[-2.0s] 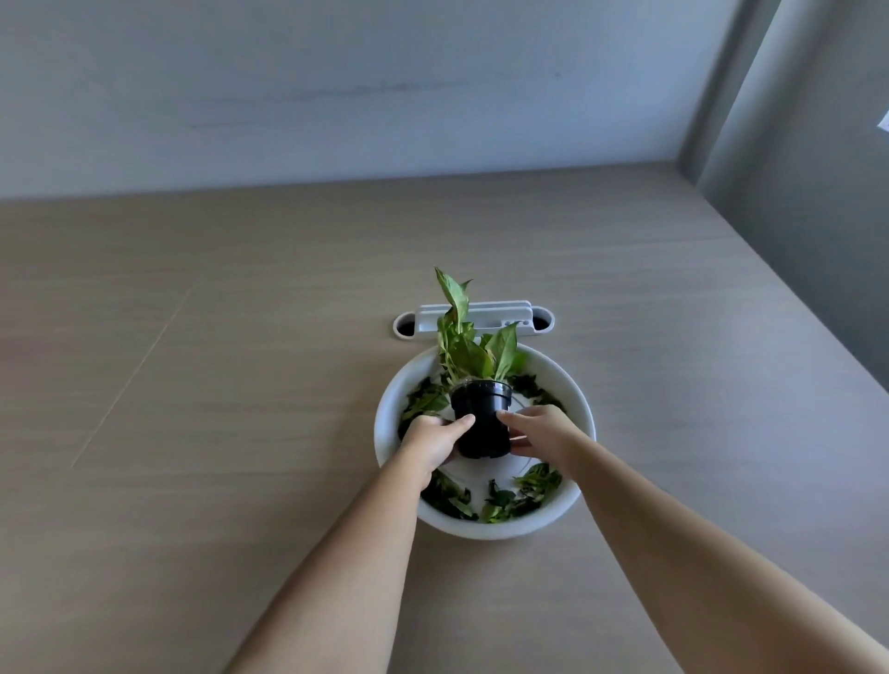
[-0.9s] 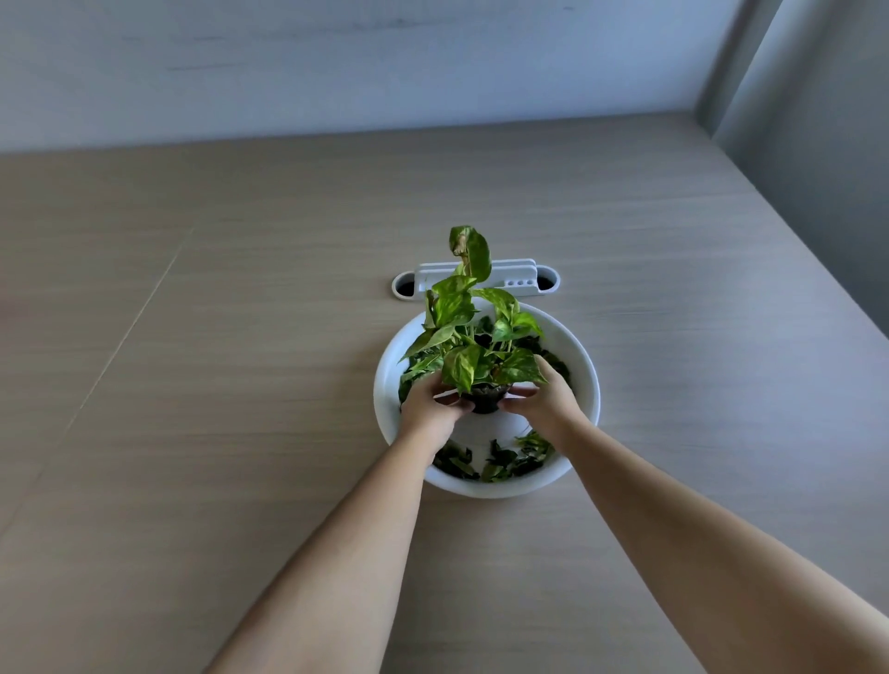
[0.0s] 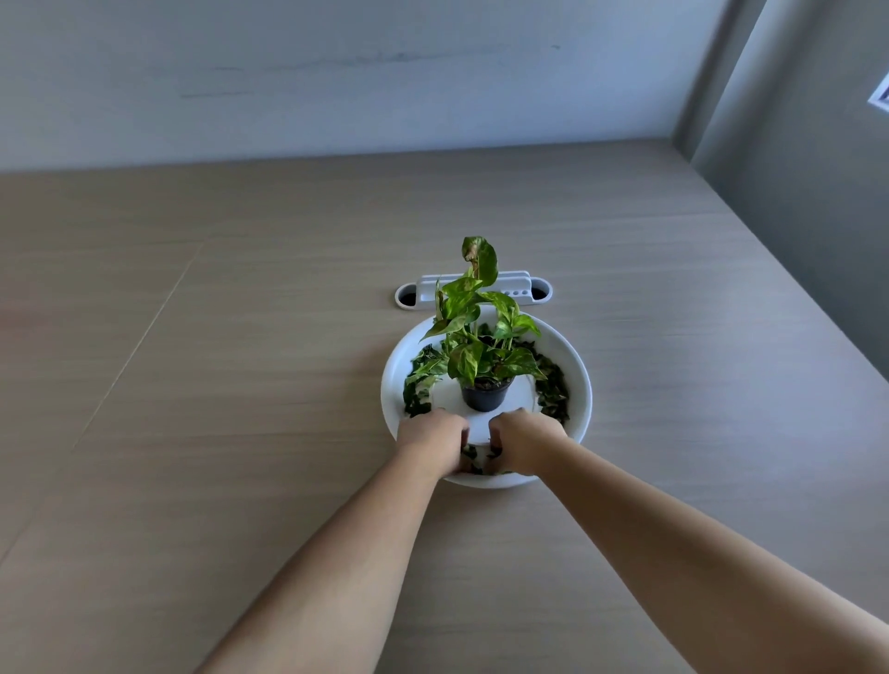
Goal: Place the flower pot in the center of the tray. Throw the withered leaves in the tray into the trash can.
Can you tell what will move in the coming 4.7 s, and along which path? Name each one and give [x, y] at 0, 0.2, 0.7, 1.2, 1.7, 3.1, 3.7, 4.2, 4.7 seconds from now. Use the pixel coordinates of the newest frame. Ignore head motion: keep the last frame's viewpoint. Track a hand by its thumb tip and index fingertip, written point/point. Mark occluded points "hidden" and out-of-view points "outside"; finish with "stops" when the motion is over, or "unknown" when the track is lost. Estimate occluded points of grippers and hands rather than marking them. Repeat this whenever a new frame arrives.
first bunch of withered leaves: [465, 459] [467, 457] [479, 438] outside outside hidden hidden hidden hidden
second bunch of withered leaves: [495, 460] [491, 458] [524, 441] outside outside hidden hidden hidden hidden
left hand: [444, 445]/[461, 443] [440, 447]/[455, 448] [467, 422]/[481, 428] outside outside [757, 528]/[746, 512] [436, 440]/[431, 419] [490, 466]/[474, 434] [466, 453]/[484, 460]
right hand: [497, 461]/[502, 445] [517, 446]/[500, 446] [545, 422]/[526, 419] outside outside outside/[855, 541] [523, 436]/[512, 429] [522, 456]/[523, 437] [538, 448]/[523, 446]

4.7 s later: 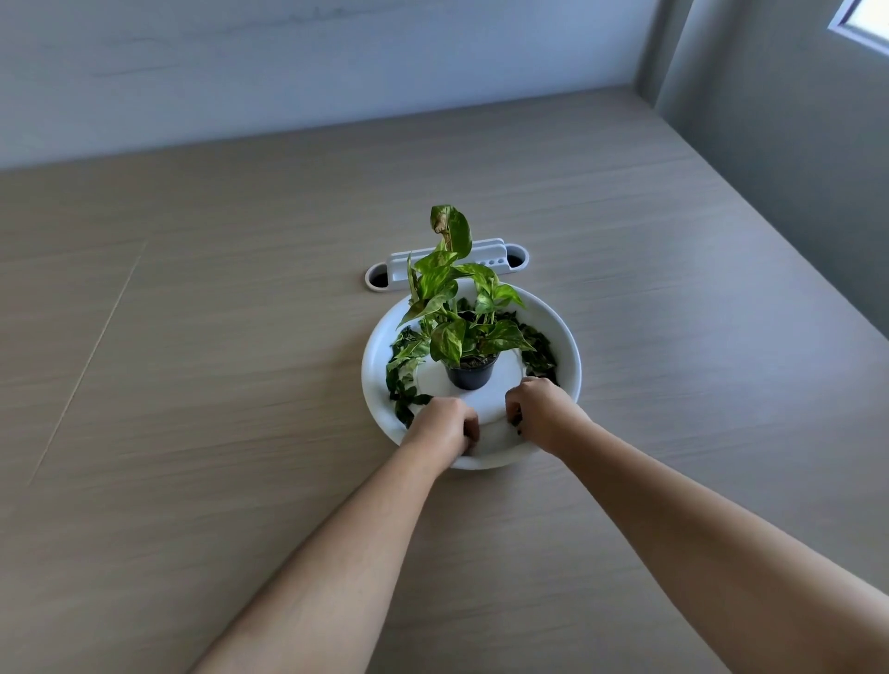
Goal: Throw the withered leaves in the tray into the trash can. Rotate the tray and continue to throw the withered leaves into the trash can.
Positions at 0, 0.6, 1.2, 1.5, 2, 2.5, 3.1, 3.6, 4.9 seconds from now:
small leaf scraps: [468, 446] [459, 429] hidden hidden hidden hidden hidden hidden hidden
pinch of dark leaf scraps: [518, 424] [542, 401] outside outside outside hidden hidden hidden hidden
left hand: [458, 435]/[477, 440] [461, 427]/[465, 422] outside outside outside outside outside [435, 458]/[436, 428] [411, 441]/[410, 418]
right hand: [531, 421]/[516, 421] [549, 394]/[538, 391] outside outside outside outside outside [546, 448]/[533, 426] [525, 445]/[506, 434]

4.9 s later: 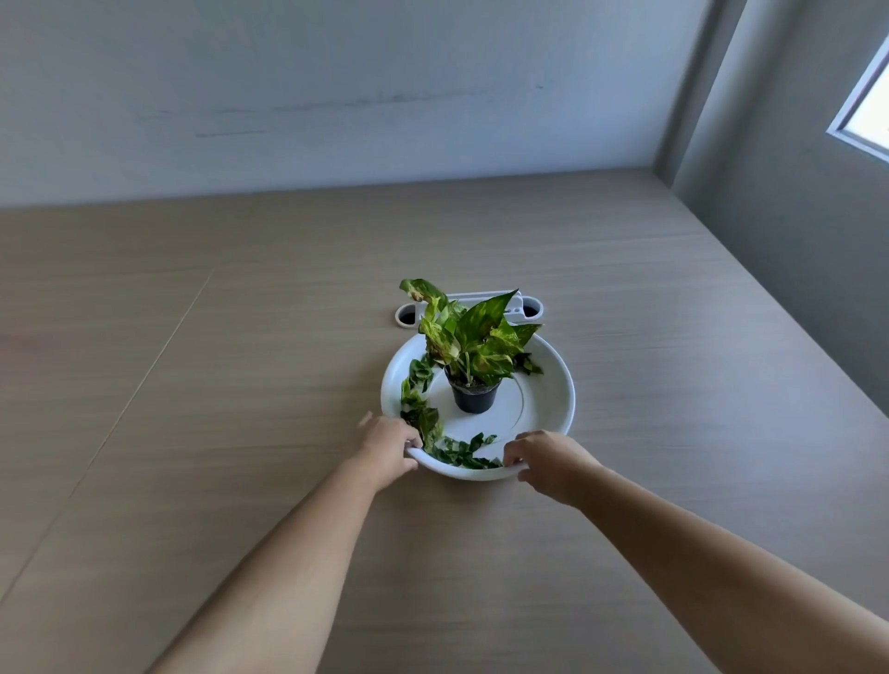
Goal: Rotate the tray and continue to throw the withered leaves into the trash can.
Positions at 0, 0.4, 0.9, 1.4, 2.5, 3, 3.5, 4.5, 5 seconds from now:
third bunch of withered leaves: [421, 418] [421, 418] [457, 435] [468, 441] outside hidden outside hidden hidden
fourth bunch of withered leaves: [463, 453] [463, 453] [501, 443] [491, 437] hidden hidden outside hidden hidden
left hand: [420, 459]/[421, 440] [469, 485]/[462, 470] [481, 464]/[461, 446] [450, 457]/[467, 453] outside outside outside [779, 525]/[770, 521] [454, 459]/[452, 444]
right hand: [522, 474]/[506, 462] [564, 434]/[525, 430] [540, 439]/[507, 434] [517, 454]/[502, 455] outside outside outside outside [540, 444]/[530, 445]

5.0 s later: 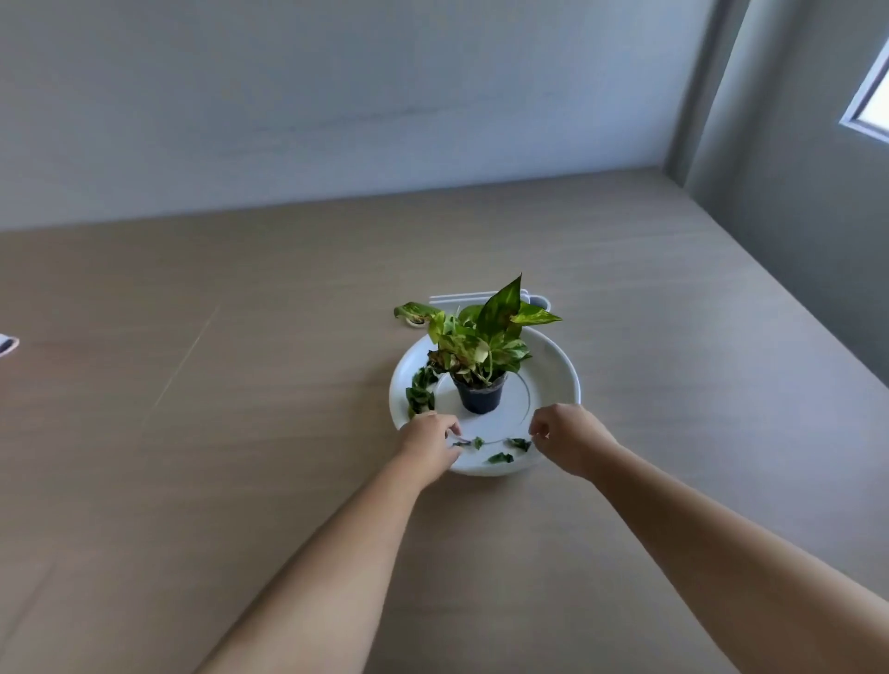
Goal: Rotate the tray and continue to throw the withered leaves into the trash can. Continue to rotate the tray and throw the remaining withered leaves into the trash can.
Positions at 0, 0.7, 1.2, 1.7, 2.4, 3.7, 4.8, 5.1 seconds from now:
small dark green leaf pieces: [513, 447] [506, 453] [533, 424] outside outside hidden hidden hidden
left hand: [458, 449]/[457, 436] [458, 439]/[471, 441] [467, 433]/[473, 430] outside outside [887, 567]/[848, 514] [430, 458]/[442, 445] [458, 470]/[457, 452]
right hand: [542, 434]/[532, 435] [517, 445]/[513, 444] [542, 424]/[535, 424] outside outside outside [556, 462]/[532, 437] [569, 450]/[549, 445]

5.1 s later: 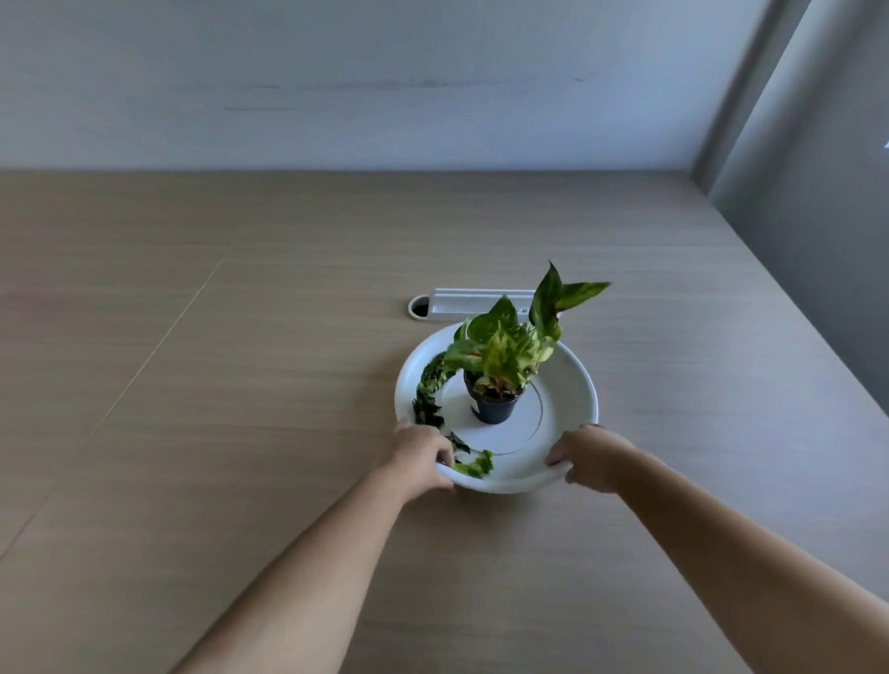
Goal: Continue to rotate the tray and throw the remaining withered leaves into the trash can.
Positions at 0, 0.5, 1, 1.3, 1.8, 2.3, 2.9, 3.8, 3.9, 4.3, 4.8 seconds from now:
fifth bunch of withered leaves: [432, 418] [432, 418] [477, 459] [468, 460] [475, 432] [829, 560] outside hidden hidden hidden hidden
sixth bunch of withered leaves: [475, 464] [475, 464] [515, 459] [523, 459] [547, 445] outside outside hidden hidden hidden hidden
left hand: [452, 480]/[453, 461] [469, 484]/[461, 464] [469, 461]/[471, 447] [453, 451]/[465, 457] [461, 430]/[469, 434] [801, 557]/[815, 561] outside outside outside outside [490, 453]/[494, 454]
right hand: [571, 471]/[550, 462] [575, 470]/[542, 465] [518, 459]/[523, 441] [543, 453]/[530, 452] [563, 428]/[546, 435] outside outside outside outside outside [623, 481]/[601, 474]

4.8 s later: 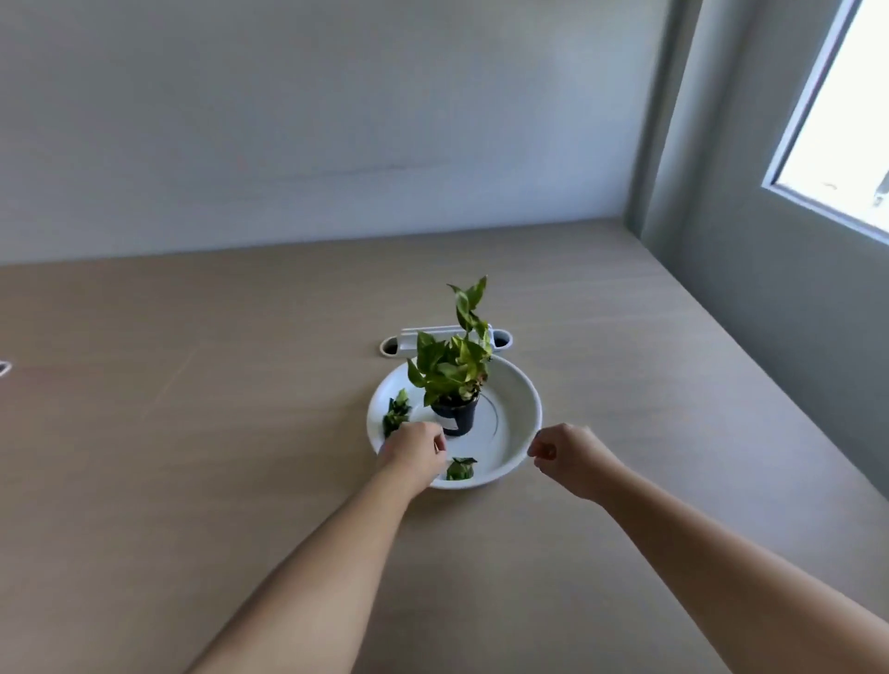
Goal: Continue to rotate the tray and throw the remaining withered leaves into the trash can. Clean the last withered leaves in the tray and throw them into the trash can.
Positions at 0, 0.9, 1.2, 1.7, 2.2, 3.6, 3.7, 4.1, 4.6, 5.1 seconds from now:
small withered leaf pieces: [420, 465] [425, 466] [414, 443] [540, 473] outside hidden hidden hidden hidden hidden
small green leaf clump: [461, 468] [457, 471] [471, 445] [583, 471] outside outside outside hidden hidden hidden
left hand: [439, 450]/[444, 452] [415, 461]/[424, 465] [406, 440]/[411, 442] [529, 468]/[541, 472] outside outside outside [672, 505]/[662, 486] [400, 468]/[406, 450] [437, 489]/[438, 463]
right hand: [546, 459]/[531, 457] [459, 469]/[456, 469] [477, 447]/[472, 444] [587, 479]/[583, 474] outside outside outside [805, 539]/[789, 532] [478, 477]/[470, 458] [509, 448]/[494, 442]

